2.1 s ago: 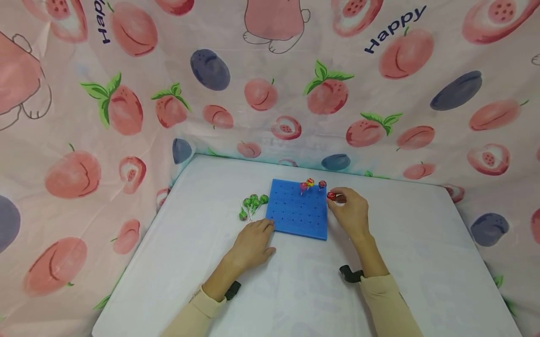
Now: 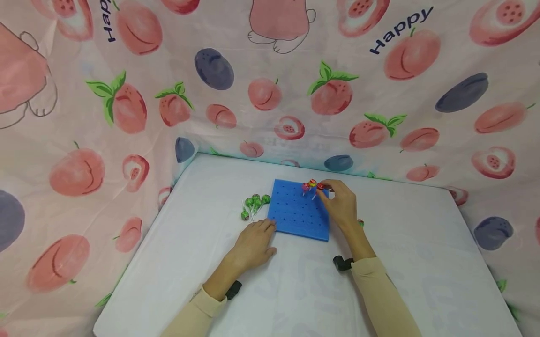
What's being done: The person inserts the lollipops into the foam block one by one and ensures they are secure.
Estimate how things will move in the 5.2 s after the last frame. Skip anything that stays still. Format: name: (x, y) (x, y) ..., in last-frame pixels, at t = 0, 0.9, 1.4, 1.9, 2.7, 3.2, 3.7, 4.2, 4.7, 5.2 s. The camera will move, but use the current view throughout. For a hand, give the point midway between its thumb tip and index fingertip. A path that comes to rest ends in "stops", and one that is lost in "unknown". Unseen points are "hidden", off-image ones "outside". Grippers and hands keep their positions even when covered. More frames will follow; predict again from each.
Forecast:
right hand: (320, 187) (318, 186) (317, 188) (316, 190) (331, 194) (338, 202) (347, 214) (356, 223) stops

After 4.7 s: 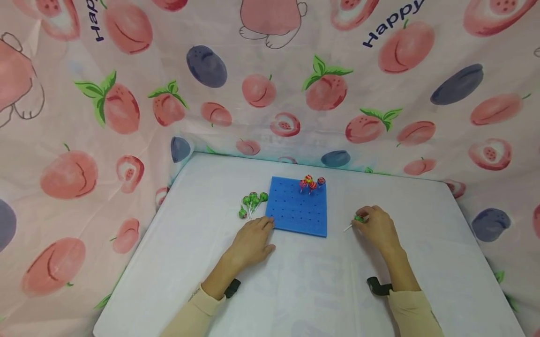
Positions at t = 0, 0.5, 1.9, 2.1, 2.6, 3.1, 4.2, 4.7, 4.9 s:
green lollipop: (359, 218) (358, 218) (347, 200) (344, 197) (340, 190) (334, 186) (321, 182) stops
right hand: (356, 218) (356, 217) (346, 201) (343, 198) (339, 191) (334, 186) (323, 183) stops

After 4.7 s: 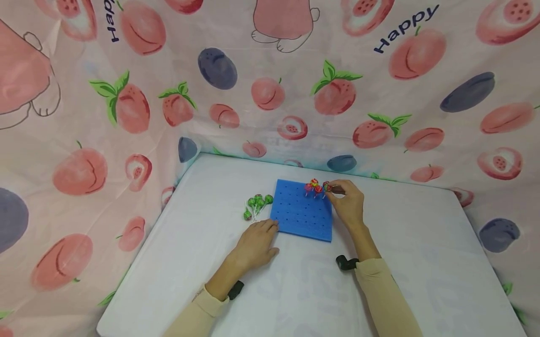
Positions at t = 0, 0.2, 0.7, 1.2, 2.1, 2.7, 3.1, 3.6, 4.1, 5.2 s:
green lollipop: (247, 215) (247, 215) (247, 215) (247, 215) (247, 215) (247, 215) (248, 215) (248, 215) (247, 212) (281, 204)
right hand: (328, 188) (328, 189) (327, 192) (336, 194) (329, 225) stops

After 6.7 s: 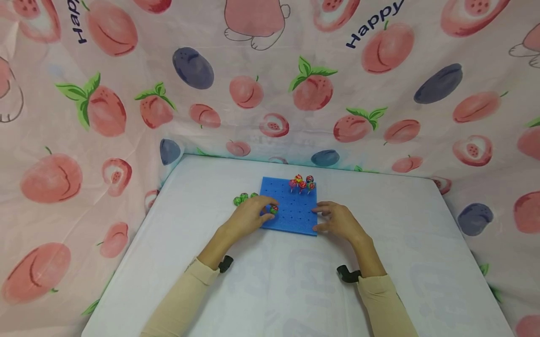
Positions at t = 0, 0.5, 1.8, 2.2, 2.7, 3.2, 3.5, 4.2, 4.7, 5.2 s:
green lollipop: (237, 200) hidden (238, 199) (238, 199) (236, 199) (241, 197) (248, 196) (259, 200) (261, 204) (261, 208)
left hand: (278, 211) (268, 201) (241, 200) (240, 203) (238, 201) (246, 197) (256, 197) (265, 201) (268, 207) (268, 211)

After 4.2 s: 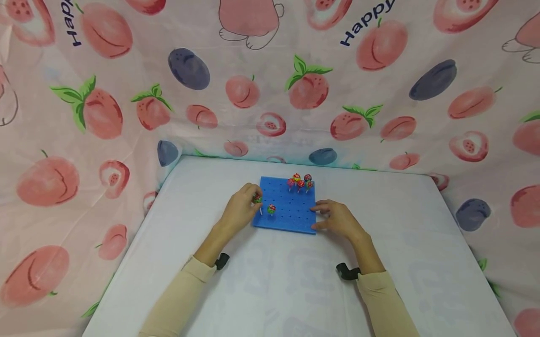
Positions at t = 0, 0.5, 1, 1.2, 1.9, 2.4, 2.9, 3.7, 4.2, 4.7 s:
green lollipop: (243, 196) (243, 196) (243, 196) (243, 196) (243, 196) (243, 196) (243, 196) (244, 197) (243, 190) (252, 186)
left hand: (263, 201) (266, 206) (266, 211) (265, 212) (260, 211) (243, 202) (249, 202) (249, 203) (249, 190) (258, 188)

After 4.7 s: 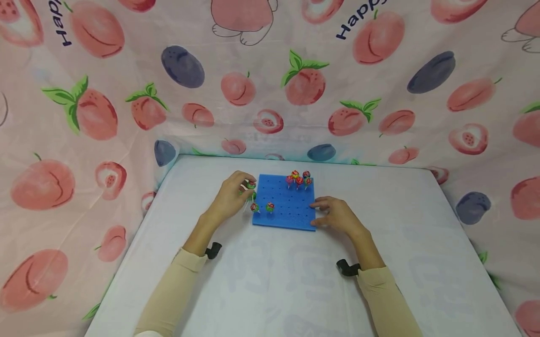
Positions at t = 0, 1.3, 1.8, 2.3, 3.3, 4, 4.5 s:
green lollipop: (250, 184) (257, 191) (257, 192) (257, 195) stops
left hand: (256, 186) (263, 194) (263, 194) (264, 197) (266, 197) (247, 192) (246, 195)

